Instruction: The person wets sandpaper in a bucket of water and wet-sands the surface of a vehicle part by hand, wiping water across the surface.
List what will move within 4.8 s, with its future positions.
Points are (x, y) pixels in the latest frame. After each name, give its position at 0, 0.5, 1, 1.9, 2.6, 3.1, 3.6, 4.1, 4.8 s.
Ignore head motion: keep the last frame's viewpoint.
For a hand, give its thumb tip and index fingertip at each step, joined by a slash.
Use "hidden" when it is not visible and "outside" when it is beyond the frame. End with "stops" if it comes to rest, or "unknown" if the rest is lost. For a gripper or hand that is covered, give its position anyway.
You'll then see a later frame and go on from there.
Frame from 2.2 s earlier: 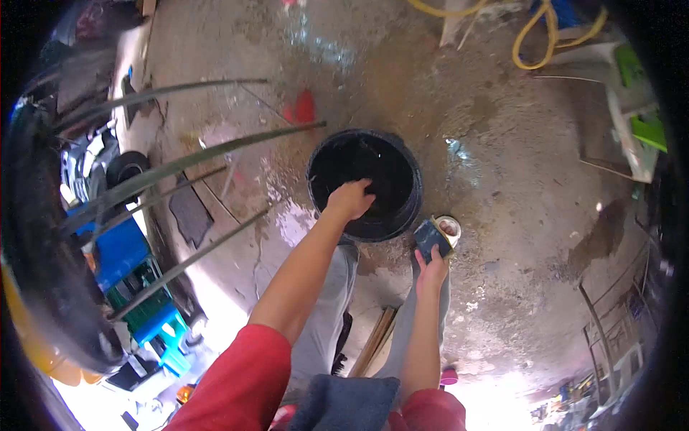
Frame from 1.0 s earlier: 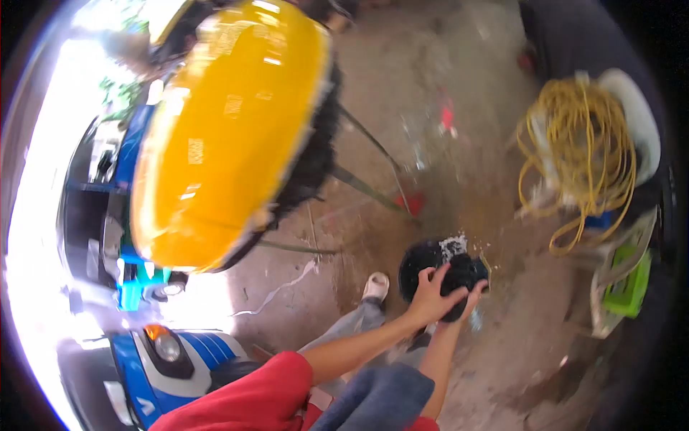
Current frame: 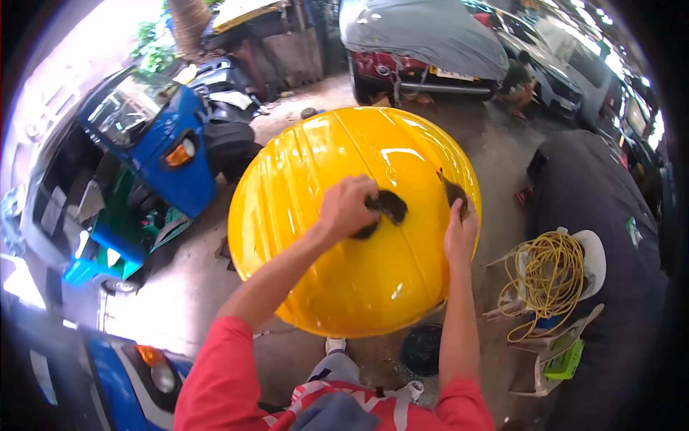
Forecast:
black sandpaper on a yellow backing pad: (454, 194) (472, 207) (470, 197) (491, 383) (464, 375) (411, 302) (378, 273) (389, 292) (394, 283)
black wet rag: (379, 210) (313, 116) (340, 149) (472, 379) hidden hidden hidden hidden hidden
left hand: (378, 209)/(370, 199) (314, 113)/(314, 103) (351, 152)/(343, 145) (465, 350)/(477, 329) (417, 286)/(414, 253) (338, 182)/(328, 162) (339, 183)/(324, 159) (335, 183)/(321, 159) unknown
right hand: (457, 200)/(455, 190) (478, 207)/(486, 220) (479, 203)/(475, 203) (485, 384)/(477, 369) (472, 376)/(459, 377) (404, 317)/(420, 286) (368, 288)/(387, 253) (378, 319)/(388, 282) (386, 305)/(392, 270)

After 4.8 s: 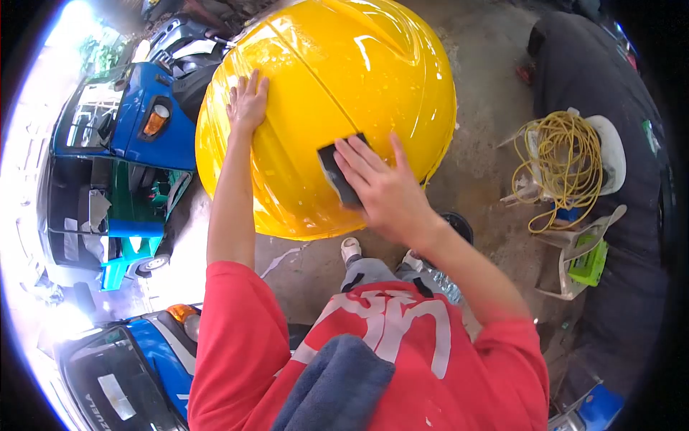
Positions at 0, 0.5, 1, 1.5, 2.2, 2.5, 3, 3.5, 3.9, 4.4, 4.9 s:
black sandpaper on a yellow backing pad: (343, 168) (333, 153) (318, 131) (324, 129) (311, 126) (333, 158) (310, 117) (308, 150) (306, 166) (332, 197) (312, 205)
right hand: (341, 195)/(337, 154) (330, 181)/(329, 138) (308, 160)/(315, 114) (314, 160)/(323, 117) (316, 162)/(315, 118) (337, 188)/(331, 148) (318, 152)/(312, 113) (318, 178)/(312, 140) (313, 192)/(307, 152) (316, 224)/(327, 186) (295, 228)/(313, 196)

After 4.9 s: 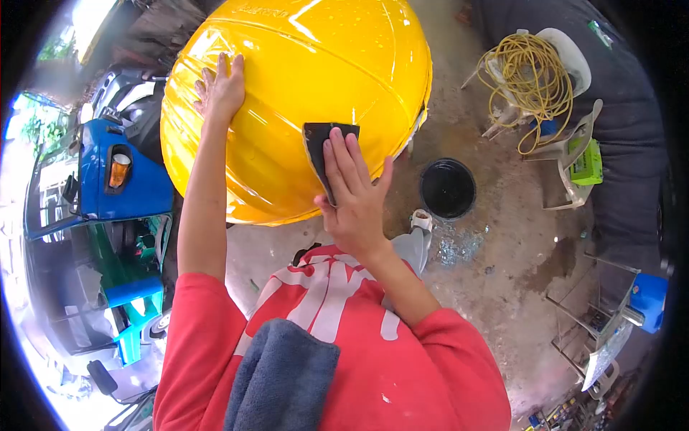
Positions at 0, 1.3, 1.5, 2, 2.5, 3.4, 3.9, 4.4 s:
black sandpaper on a yellow backing pad: (327, 156) (327, 86) (337, 93) (296, 74) (318, 127) (354, 128) (302, 102) (275, 89)
right hand: (314, 192)/(326, 143) (348, 119)/(325, 80) (357, 129)/(336, 84) (318, 112)/(298, 69) (335, 153)/(310, 117) (365, 163)/(334, 136) (307, 138)/(278, 106) (275, 124)/(254, 92)

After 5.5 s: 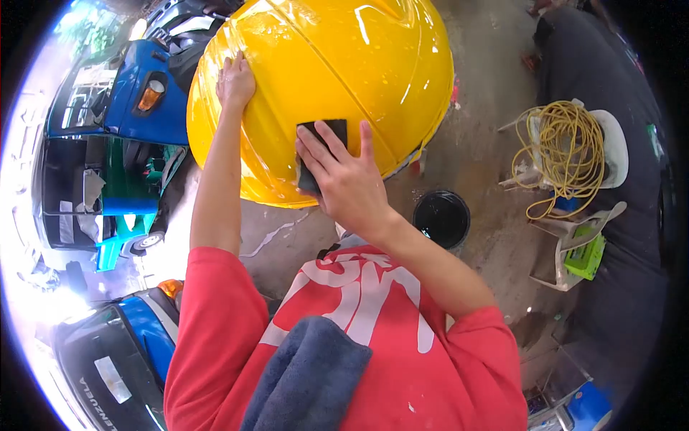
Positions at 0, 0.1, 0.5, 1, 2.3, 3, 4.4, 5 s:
black sandpaper on a yellow backing pad: (320, 153) (297, 111) (307, 114) (245, 13) (261, 39) (260, 10) (245, 21) (241, 14)
left hand: (242, 60)/(238, 50) (245, 60)/(240, 51) (239, 70)/(229, 60) (237, 71)/(226, 61) unknown
right hand: (308, 177)/(302, 141) (289, 141)/(285, 107) (299, 154)/(289, 111) (234, 25)/(240, 16) (254, 58)/(253, 35) (249, 23)/(256, 9) (241, 38)/(242, 24) (231, 28)/(236, 20)

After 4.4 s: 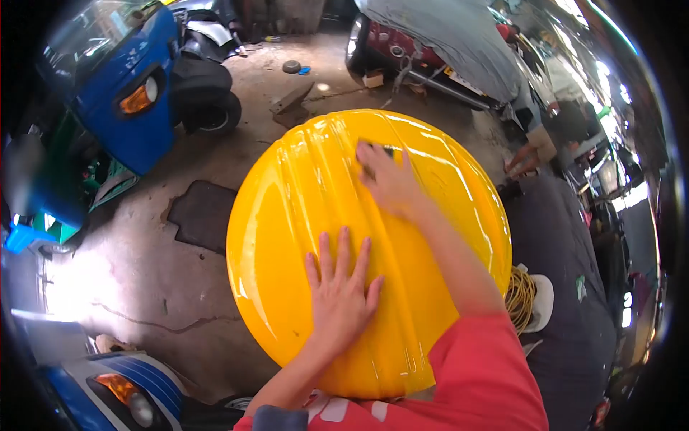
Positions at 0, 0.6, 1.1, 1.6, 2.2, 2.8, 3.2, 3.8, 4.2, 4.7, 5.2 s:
black sandpaper on a yellow backing pad: (375, 157) (362, 131) (353, 115) (389, 164) (389, 156) (412, 268) (434, 387) (449, 396) (447, 385) (459, 377) (436, 302)
right hand: (360, 179)/(361, 152) (343, 141)/(345, 128) (334, 119)/(339, 111) (367, 179)/(378, 154) (368, 167)/(377, 145) (392, 295)/(398, 258) (422, 410)/(429, 389) (450, 399)/(447, 390) (455, 388)/(445, 380) (455, 387)/(459, 369) (423, 311)/(452, 292)

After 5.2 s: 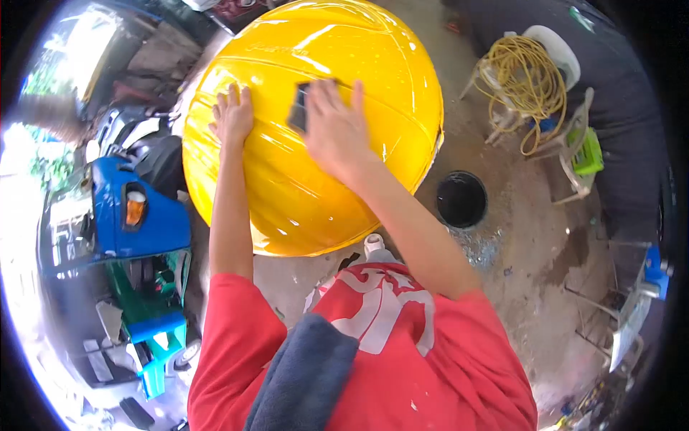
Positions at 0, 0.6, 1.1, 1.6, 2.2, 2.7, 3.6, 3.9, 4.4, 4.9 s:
black sandpaper on a yellow backing pad: (310, 107) (311, 116) (372, 185) (400, 155) (404, 137) (377, 181) (384, 178) (392, 167) (382, 147) (349, 133)
right hand: (309, 123)/(314, 87) (309, 141)/(310, 103) (369, 215)/(377, 166) (378, 183)/(408, 138) (381, 167)/(410, 127) (360, 206)/(387, 164) (364, 203)/(395, 163) (368, 191)/(406, 153) (353, 196)/(382, 148) (348, 167)/(348, 116)

